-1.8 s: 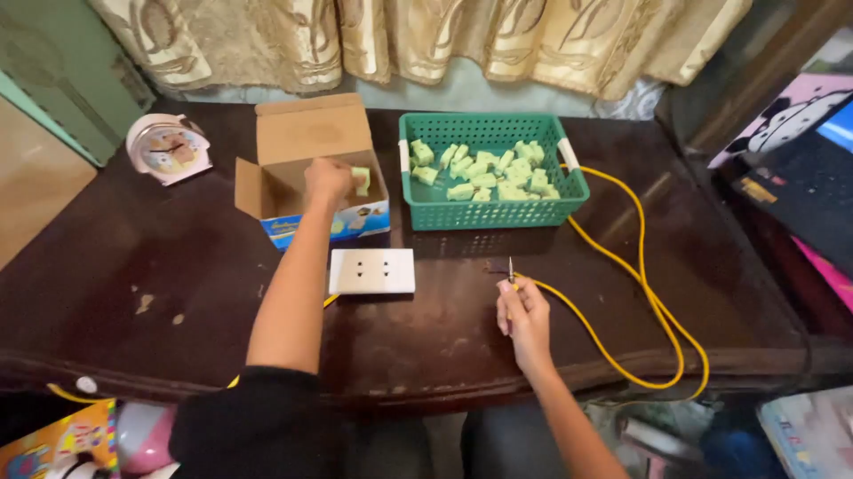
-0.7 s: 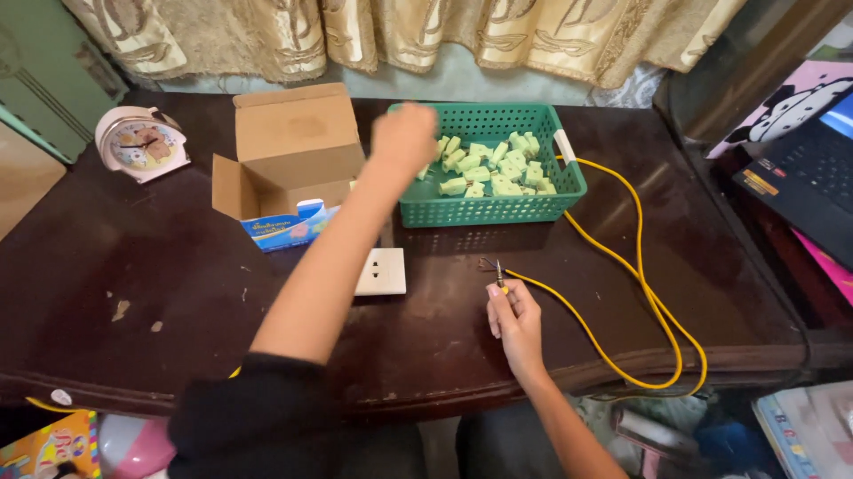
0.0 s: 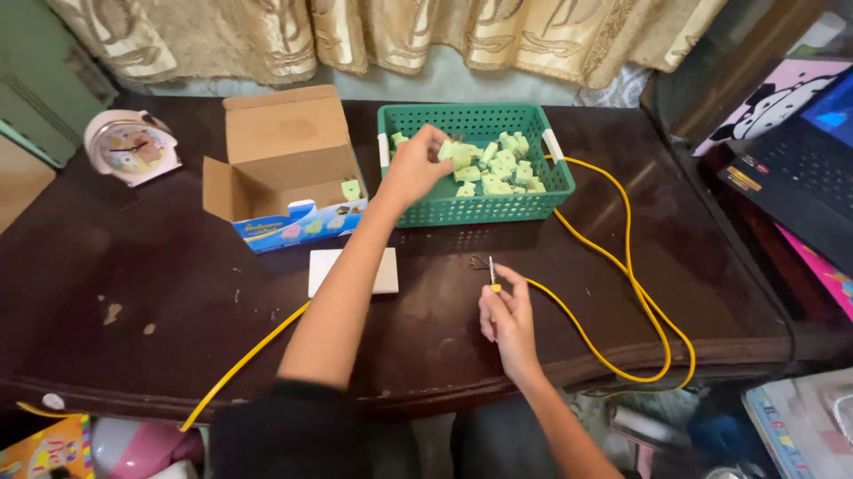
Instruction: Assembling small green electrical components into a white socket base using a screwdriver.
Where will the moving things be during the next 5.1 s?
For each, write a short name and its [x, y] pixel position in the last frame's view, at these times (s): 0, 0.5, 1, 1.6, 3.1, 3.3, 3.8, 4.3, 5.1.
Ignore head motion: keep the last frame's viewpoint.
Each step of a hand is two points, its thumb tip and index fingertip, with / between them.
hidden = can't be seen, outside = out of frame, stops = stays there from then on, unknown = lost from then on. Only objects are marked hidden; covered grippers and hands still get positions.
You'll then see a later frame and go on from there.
red and yellow screwdriver: [494, 287] hidden hidden [477, 303] [444, 294] [441, 293] [441, 299] stops
light green plug: [449, 152] [439, 297] [437, 310] [443, 315] [437, 316] [437, 319] stops
left hand: [450, 170]/[444, 146] [435, 299]/[432, 275] [440, 327]/[433, 300] [445, 327]/[438, 309] [440, 328]/[435, 309] [437, 329]/[436, 313] [439, 341]/[434, 315] [435, 339]/[434, 319] [434, 336]/[430, 316]

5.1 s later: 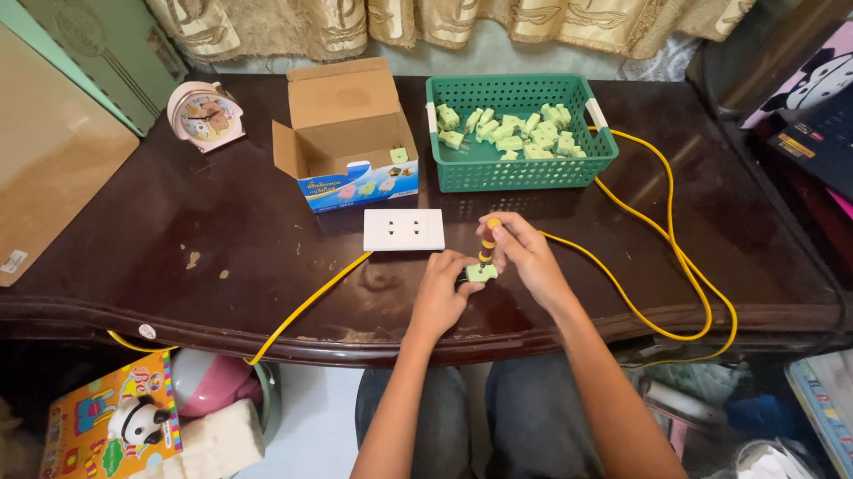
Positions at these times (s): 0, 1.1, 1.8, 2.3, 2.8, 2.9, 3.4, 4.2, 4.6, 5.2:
right hand: [497, 225]/[481, 218] [500, 225]/[484, 206] [491, 228]/[499, 224] [494, 230]/[485, 229] [492, 224]/[475, 213] [486, 230]/[486, 219] [495, 222]/[481, 208] [488, 230]/[495, 224] [495, 224]/[485, 216] [499, 220]/[495, 212]

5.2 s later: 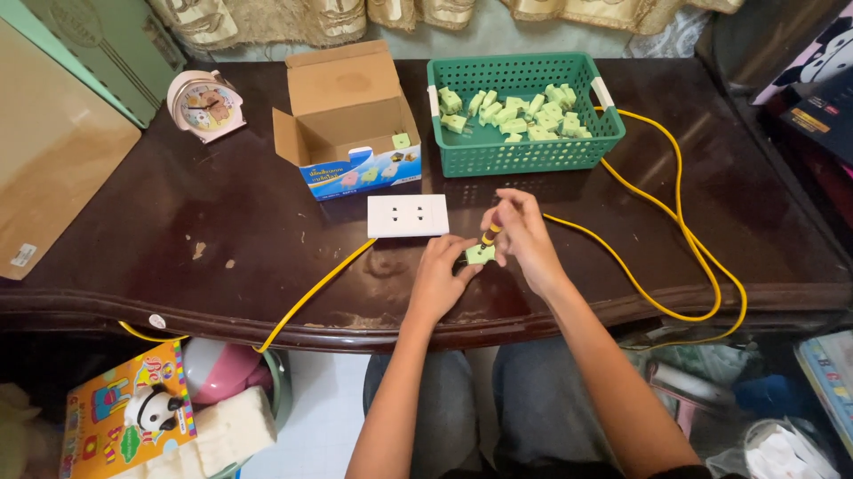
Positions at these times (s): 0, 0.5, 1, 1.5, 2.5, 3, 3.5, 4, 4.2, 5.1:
red and yellow screwdriver: [490, 232] [489, 224] [487, 227] [499, 223] [507, 223] [507, 227] [504, 228] [506, 228] [513, 218] [510, 229]
left hand: [481, 268]/[477, 243] [481, 269]/[476, 241] [479, 269]/[475, 240] [479, 268]/[474, 239] [477, 274]/[474, 251] [481, 270]/[476, 266] [475, 265]/[473, 248] [491, 263]/[471, 234] [482, 255]/[466, 234] [460, 237]/[459, 241]
right hand: [502, 203]/[498, 196] [502, 204]/[486, 192] [497, 208]/[483, 199] [505, 204]/[504, 199] [528, 210]/[526, 207] [524, 215]/[523, 210] [524, 216]/[523, 212] [526, 218]/[526, 217] [516, 227]/[527, 227] [500, 232]/[500, 223]

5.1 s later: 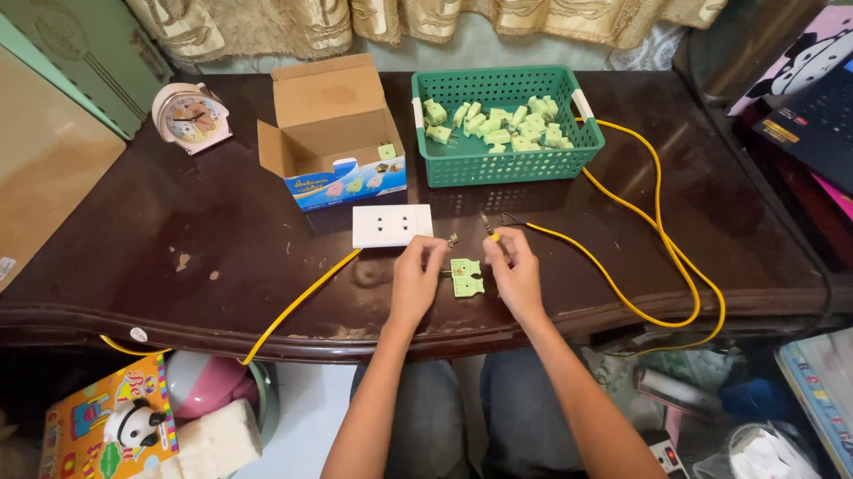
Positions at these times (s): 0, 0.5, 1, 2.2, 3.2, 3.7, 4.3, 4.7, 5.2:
red and yellow screwdriver: [496, 238] [480, 254] stops
left hand: [447, 247]/[445, 250] [440, 240]/[437, 230] [444, 241]/[441, 232] [448, 247]/[445, 238] stops
right hand: [486, 242]/[486, 232] [466, 256]/[467, 249] [466, 257]/[472, 246] [468, 255]/[479, 244] [473, 256]/[482, 249] [468, 259]/[483, 250] [473, 253]/[480, 248] stops

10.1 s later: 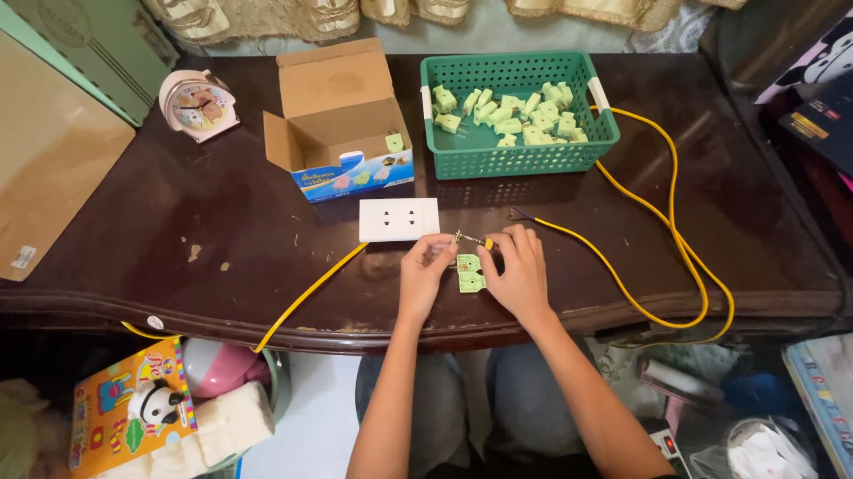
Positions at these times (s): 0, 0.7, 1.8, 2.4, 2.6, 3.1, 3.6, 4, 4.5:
small metal plug pin: [457, 237] [459, 237] [458, 239] [458, 238] [457, 238] [456, 238] [444, 249] [443, 250] hidden
small metal plug pin: [456, 267] [456, 267] [456, 267] [456, 267] [456, 267] [456, 267] [456, 267] [458, 269] [452, 233]
left hand: [455, 248]/[454, 238] [457, 248]/[456, 239] [455, 250]/[454, 239] [456, 249]/[454, 239] [455, 250]/[453, 239] [452, 247]/[451, 238] [439, 255]/[437, 254] [460, 271]/[452, 272] [447, 242]/[449, 243]

